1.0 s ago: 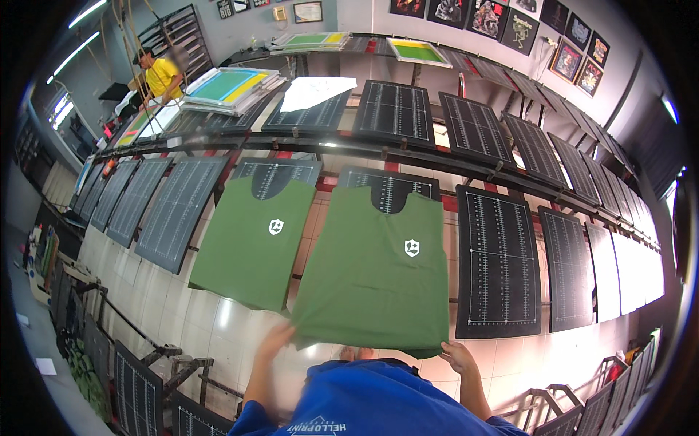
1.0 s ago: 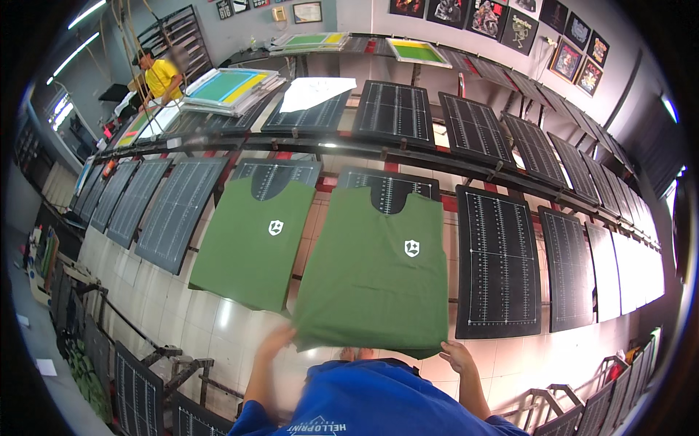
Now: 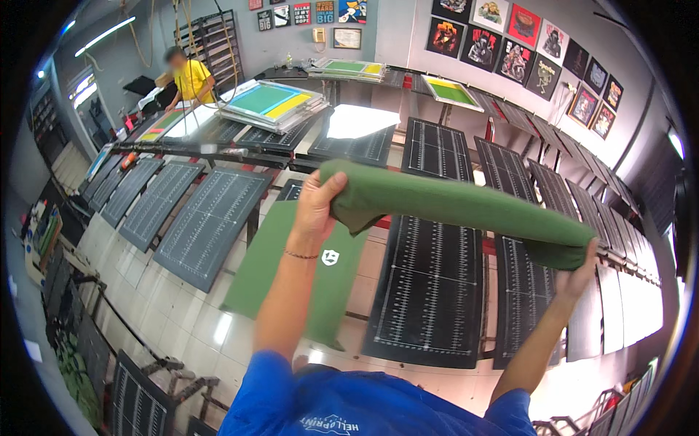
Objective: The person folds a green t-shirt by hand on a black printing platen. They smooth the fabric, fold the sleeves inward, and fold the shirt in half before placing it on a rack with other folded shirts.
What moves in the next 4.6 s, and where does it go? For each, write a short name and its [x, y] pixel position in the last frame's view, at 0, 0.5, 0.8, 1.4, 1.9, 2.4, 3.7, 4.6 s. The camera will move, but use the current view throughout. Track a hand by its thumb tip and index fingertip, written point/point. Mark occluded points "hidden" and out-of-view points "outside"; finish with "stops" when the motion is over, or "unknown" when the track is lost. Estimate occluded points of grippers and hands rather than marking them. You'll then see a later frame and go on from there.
green t-shirt with white shield logo: [453, 207] [300, 196] [279, 160] [296, 270] [311, 277] [303, 283] [608, 393] hidden
left hand: [341, 175]/[349, 170] [217, 139]/[229, 138] [196, 127]/[209, 125] [223, 290]/[230, 287] [232, 295]/[239, 293] [218, 292]/[225, 294] [612, 326]/[608, 328] [654, 320]/[651, 320]
right hand: [595, 243]/[584, 229] [460, 177]/[446, 185] [437, 141]/[423, 146] [357, 337]/[354, 332] [361, 339]/[372, 338] [344, 346]/[344, 344] unknown

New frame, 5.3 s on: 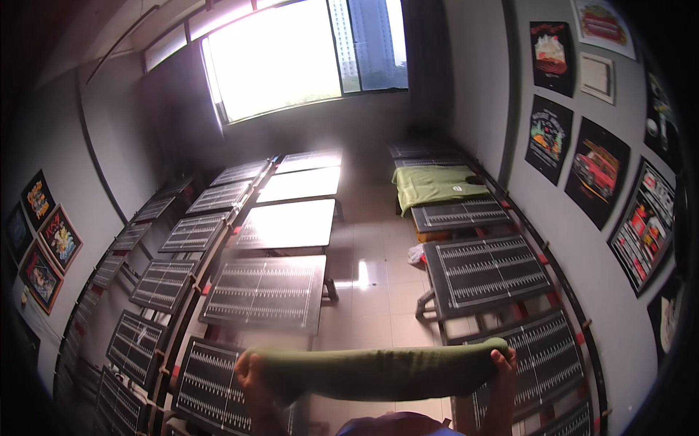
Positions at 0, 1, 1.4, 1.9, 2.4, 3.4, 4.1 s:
green t-shirt with white shield logo: [377, 373] [413, 139] [436, 127] [437, 187] stops
left hand: [252, 357]/[256, 352] [387, 109]/[390, 111] [421, 106]/[424, 108] [412, 173]/[412, 177] [405, 179]/[403, 182] [406, 184]/[407, 181] [407, 180]/[410, 179]
right hand: [496, 350]/[494, 346] [466, 164]/[468, 163] [474, 140]/[477, 142] [434, 217]/[436, 222] [422, 218]/[424, 223] [421, 213]/[426, 221] [422, 211]/[424, 216]

